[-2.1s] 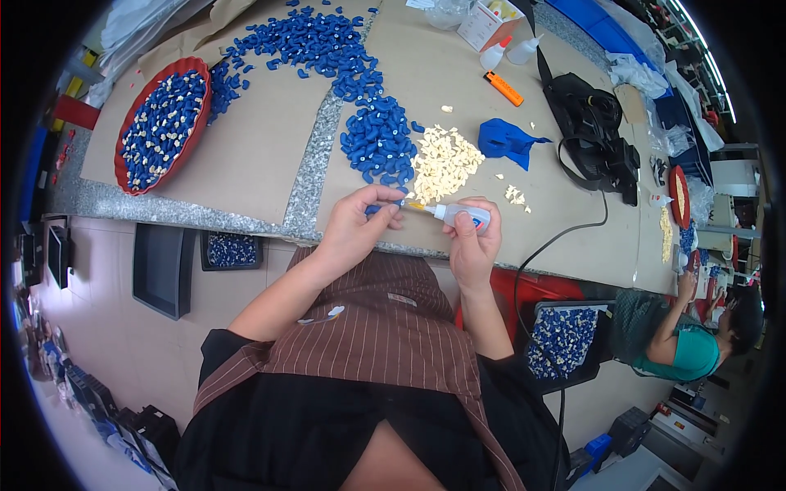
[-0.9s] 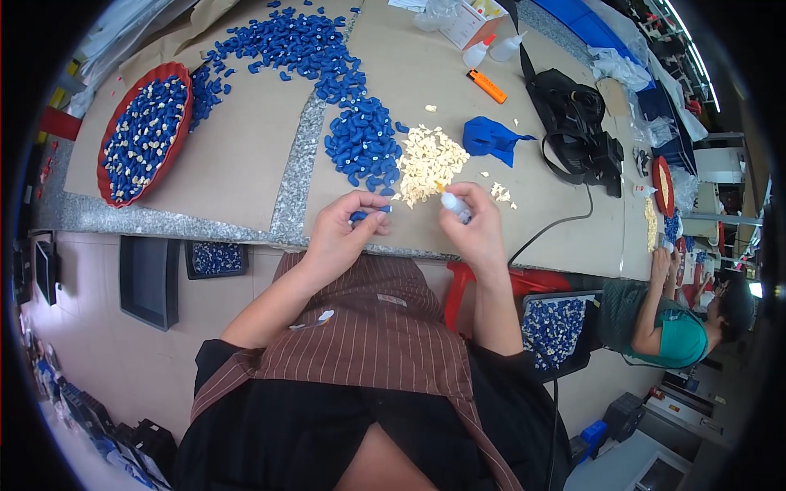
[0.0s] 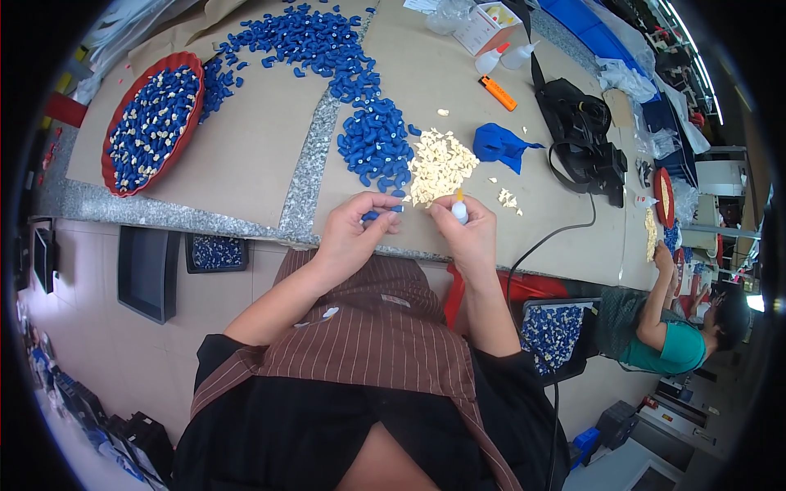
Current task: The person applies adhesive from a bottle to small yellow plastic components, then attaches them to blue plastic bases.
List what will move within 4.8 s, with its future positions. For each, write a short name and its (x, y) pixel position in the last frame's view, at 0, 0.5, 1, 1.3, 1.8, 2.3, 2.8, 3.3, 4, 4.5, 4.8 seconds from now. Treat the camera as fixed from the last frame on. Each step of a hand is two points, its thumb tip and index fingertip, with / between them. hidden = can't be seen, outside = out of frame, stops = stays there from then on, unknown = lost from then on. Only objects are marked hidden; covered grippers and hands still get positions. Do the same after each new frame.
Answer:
white glue bottle with yellow nozzle: (459, 211) (443, 217) (442, 214) (438, 218) (433, 220) (445, 220) (453, 210) (446, 217) (446, 216) (457, 215) (449, 218)
small blue plastic base: hidden hidden hidden hidden hidden hidden (365, 194) (382, 203) stops
small pale yellow component: (429, 206) (409, 210) (406, 211) (407, 217) (404, 221) hidden hidden hidden hidden hidden hidden
left hand: (394, 217)/(398, 205) (394, 220)/(400, 210) (391, 218)/(399, 210) (391, 221)/(399, 215) (389, 224)/(400, 218) (363, 184)/(352, 193) (364, 202)/(359, 196) (384, 210)/(385, 199) stops
right hand: (432, 210)/(434, 207) (417, 214)/(419, 212) (414, 213)/(413, 214) (414, 218)/(412, 220) (411, 220)/(411, 222) (453, 206)/(442, 199) (456, 209)/(453, 197) (448, 218)/(449, 207) (448, 215)/(449, 206) (461, 212)/(463, 206) (443, 217)/(450, 210)

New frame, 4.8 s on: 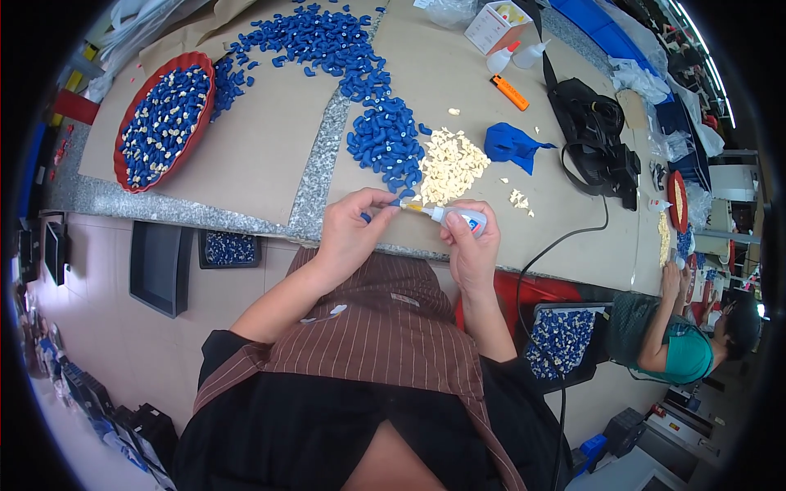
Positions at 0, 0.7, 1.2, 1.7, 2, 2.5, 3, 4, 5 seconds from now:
white glue bottle with yellow nozzle: (459, 218) (483, 217) (460, 210) (458, 217) (446, 219) (443, 217) (437, 217) (460, 211) (461, 217)
small blue plastic base: (395, 203) (404, 219) (398, 212) (403, 212) (401, 212) (401, 213) (404, 217) hidden hidden
small pale yellow component: hidden hidden hidden (425, 208) (410, 210) (407, 212) (409, 216) hidden hidden
left hand: (394, 214)/(391, 202) (402, 223)/(402, 211) (400, 223)/(399, 209) (404, 222)/(401, 210) (403, 221)/(402, 210) (397, 220)/(399, 212) (397, 222)/(404, 213) (388, 201)/(398, 190) (398, 205)/(406, 192)
right hand: (453, 217)/(460, 210) (481, 221)/(489, 205) (449, 209)/(455, 201) (435, 209)/(433, 210) (422, 212)/(420, 213) (420, 214)/(417, 218) (416, 219)/(415, 221) (469, 202)/(456, 187) (466, 218)/(467, 209)

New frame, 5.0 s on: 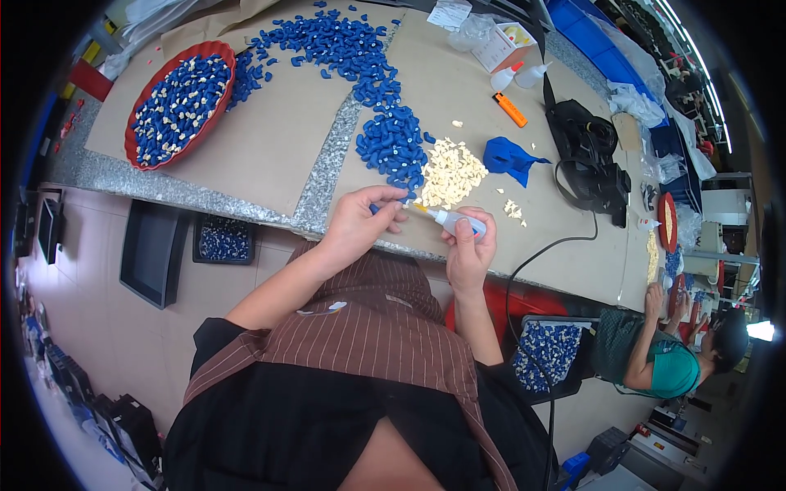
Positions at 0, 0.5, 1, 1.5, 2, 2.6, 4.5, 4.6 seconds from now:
white glue bottle with yellow nozzle: (458, 222) (456, 221) (462, 221) (479, 212) (467, 220) (453, 226) (459, 217) (460, 217)
small blue plastic base: (402, 200) (401, 201) (401, 201) (416, 219) (416, 217) (417, 224) hidden hidden
small pale yellow component: hidden hidden hidden hidden (440, 213) (424, 226) hidden hidden
left hand: (399, 207)/(407, 195) (398, 209)/(407, 198) (399, 208)/(407, 196) (411, 224)/(419, 213) (410, 224)/(419, 212) (408, 228)/(418, 220) (400, 187)/(395, 179) (397, 188)/(395, 178)
right hand: (463, 223)/(464, 215) (462, 221)/(462, 214) (468, 219)/(469, 212) (467, 218)/(478, 204) (447, 217)/(449, 217) (432, 225)/(432, 230) (469, 212)/(463, 202) (469, 213)/(463, 202)

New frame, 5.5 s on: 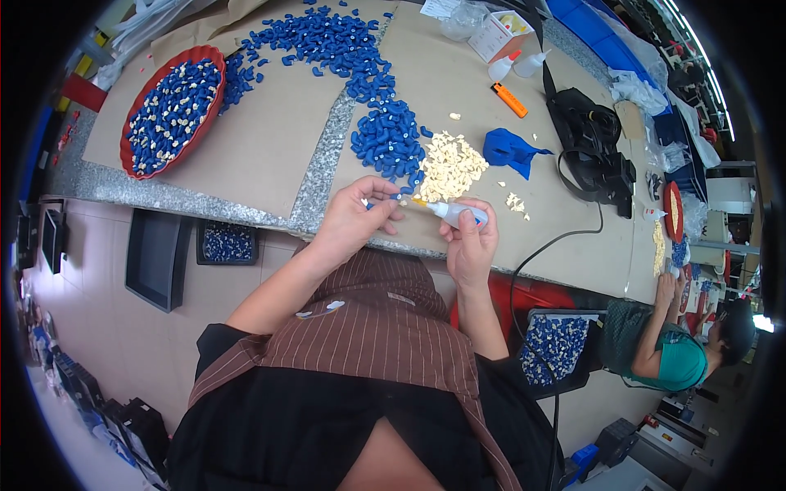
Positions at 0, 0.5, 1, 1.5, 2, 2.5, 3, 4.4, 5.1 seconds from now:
white glue bottle with yellow nozzle: (459, 215) (456, 216) (455, 215) (456, 215) (473, 207) (466, 210) (433, 207) (442, 215) (436, 215)
small blue plastic base: (368, 205) (371, 207) (373, 209) (373, 210) (372, 208) (379, 208) (368, 214) (373, 222) hidden
small blue plastic base: (397, 196) (396, 199) (396, 200) (397, 200) (395, 198) (404, 195) (388, 201) (402, 211) (403, 218)
left hand: (398, 205)/(401, 197) (398, 206)/(399, 195) (397, 208)/(399, 197) (398, 209)/(399, 196) (396, 207)/(397, 196) (408, 206)/(409, 195) (390, 210)/(393, 194) (394, 218)/(403, 205) (397, 223)/(403, 217)
right hand: (468, 213)/(464, 203) (461, 214)/(462, 206) (459, 214)/(460, 206) (459, 214)/(460, 206) (471, 211)/(476, 202) (456, 217)/(464, 201) (424, 209)/(429, 201) (418, 216)/(418, 219) (412, 218)/(412, 218)

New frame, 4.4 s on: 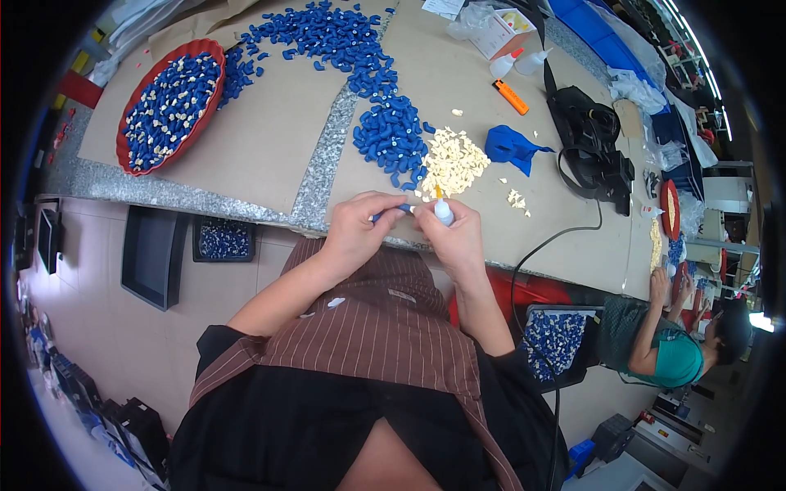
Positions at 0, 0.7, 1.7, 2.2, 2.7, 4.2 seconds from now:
white glue bottle with yellow nozzle: (443, 211) (438, 211) (455, 211) (455, 212) (466, 210) (480, 207)
left hand: (396, 214)/(405, 201) (399, 219)/(405, 213) (427, 147)/(433, 128) (419, 166)/(430, 132) (372, 186)/(365, 164) (392, 203)/(391, 206)
right hand: (420, 212)/(420, 215) (414, 214)/(414, 215) (447, 200)/(437, 200) (463, 206)/(448, 193) (482, 209)/(468, 191) (501, 208)/(487, 196)

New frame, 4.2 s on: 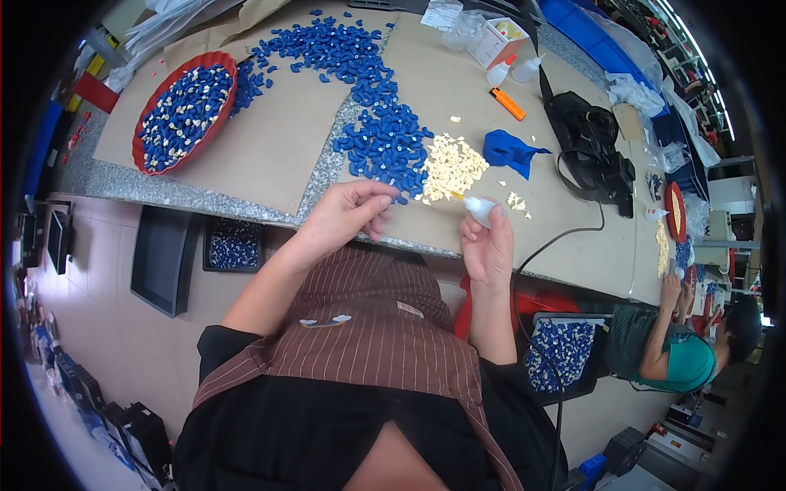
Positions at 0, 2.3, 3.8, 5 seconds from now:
white glue bottle with yellow nozzle: (480, 210) (472, 221) (476, 213) (460, 221)
small blue plastic base: (397, 199) hidden (418, 212) (420, 217)
right hand: (500, 210)/(486, 199) (479, 219)/(477, 213) (460, 213)/(464, 210) (436, 222)/(434, 218)

